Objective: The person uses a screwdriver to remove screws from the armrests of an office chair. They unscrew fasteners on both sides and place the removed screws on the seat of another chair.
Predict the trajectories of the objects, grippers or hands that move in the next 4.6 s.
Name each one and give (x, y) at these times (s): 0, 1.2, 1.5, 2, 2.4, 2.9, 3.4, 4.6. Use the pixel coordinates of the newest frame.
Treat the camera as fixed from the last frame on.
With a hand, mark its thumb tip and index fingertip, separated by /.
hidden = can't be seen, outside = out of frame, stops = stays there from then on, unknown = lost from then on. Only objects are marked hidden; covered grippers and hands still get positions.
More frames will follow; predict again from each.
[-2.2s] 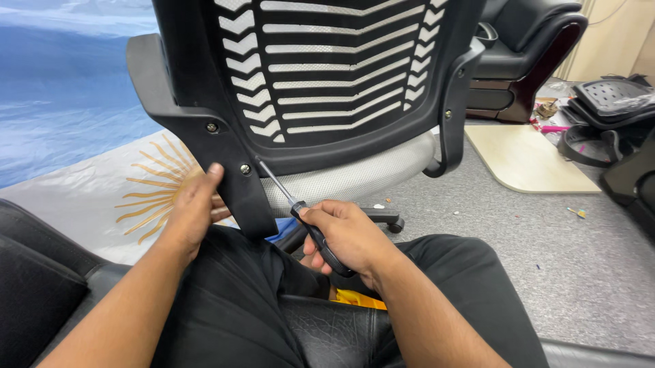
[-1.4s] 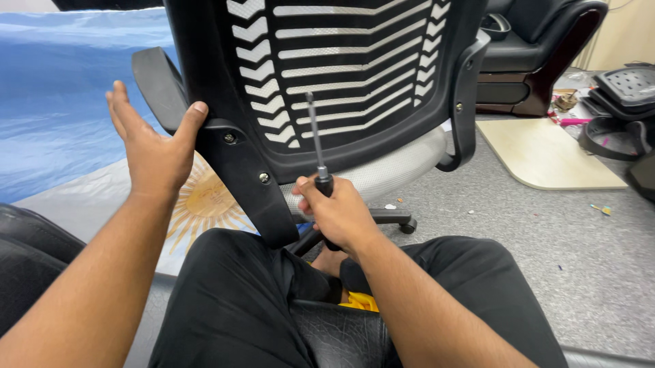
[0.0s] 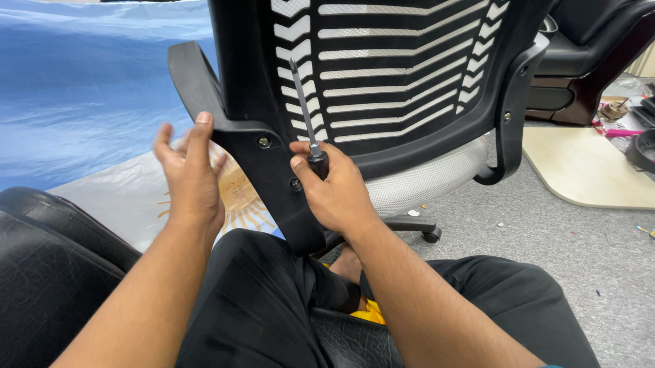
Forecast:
black-handled screwdriver: (316, 154) (321, 143) (335, 156) (309, 148) (291, 152) (284, 156) (296, 172) (178, 248)
black and white mesh office chair: (374, 118) (385, 121) (386, 120) (390, 119) (394, 117) stops
silver screw: (264, 141) (264, 141) (264, 141) (264, 141) (256, 156) (246, 175) (235, 195) (88, 366)
left hand: (209, 121)/(178, 123) (263, 145)/(263, 141) (266, 145)/(267, 144) (266, 149)/(267, 149) (268, 152)/(270, 149) (269, 152)/(272, 148) (232, 190)/(240, 176) (114, 356)/(114, 350)
right hand: (293, 158)/(294, 146) (292, 159)/(297, 152) (308, 170)/(307, 163) (285, 160)/(289, 144) (282, 159)/(284, 147) (281, 165)/(291, 155) (255, 191)/(252, 187) (144, 268)/(154, 273)

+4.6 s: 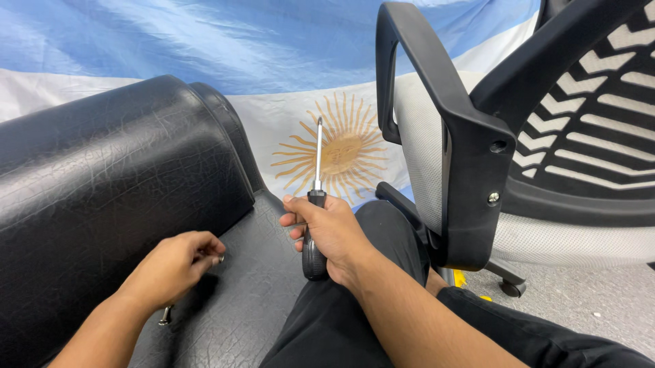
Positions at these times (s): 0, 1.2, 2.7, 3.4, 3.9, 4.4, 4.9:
black-handled screwdriver: (317, 196) (539, 216) (479, 205) (520, 212) (440, 183) (372, 169) (318, 175)
silver screw: (493, 197) (493, 197) (503, 201) (516, 205) (413, 192) (336, 183) (284, 199)
left hand: (222, 258)/(221, 252) (406, 142)/(404, 147) (443, 141)/(434, 160) (430, 164)/(419, 165) (372, 178)/(377, 180) (316, 192)/(320, 181) (272, 212)/(275, 203)
right hand: (287, 200)/(289, 208) (508, 198)/(494, 210) (459, 204)/(471, 197) (473, 204)/(474, 199) (394, 186)/(386, 178) (333, 183)/(334, 177) (286, 197)/(287, 198)

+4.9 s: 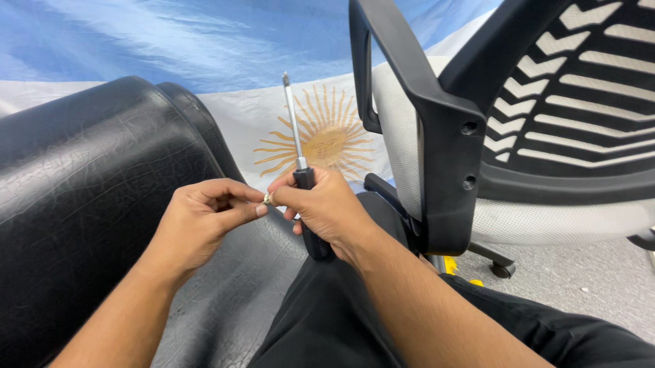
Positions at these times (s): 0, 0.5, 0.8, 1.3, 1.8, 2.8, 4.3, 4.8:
black-handled screwdriver: (303, 171) (279, 188) (287, 190) (325, 194) (464, 197) (621, 271) outside (651, 228)
black and white mesh office chair: (537, 141) (537, 141) (537, 141) (537, 141) (537, 141) (501, 131) (443, 120) (444, 120)
silver screw: (267, 198) (189, 254) (172, 272) (170, 288) (170, 288) hidden hidden hidden
silver screw: outside outside outside outside outside outside (649, 223) outside
left hand: (259, 211)/(261, 201) (191, 256)/(187, 255) (173, 272)/(169, 272) (192, 244)/(182, 249) (339, 217)/(330, 217) (422, 192)/(375, 156) (519, 191)/(505, 195) (517, 194)/(488, 193)
right hand: (272, 195)/(273, 196) (253, 199)/(254, 210) (257, 200)/(262, 212) (317, 194)/(298, 214) (469, 197)/(436, 212) (628, 273)/(580, 251) (628, 228)/(632, 235) (633, 225)/(648, 223)

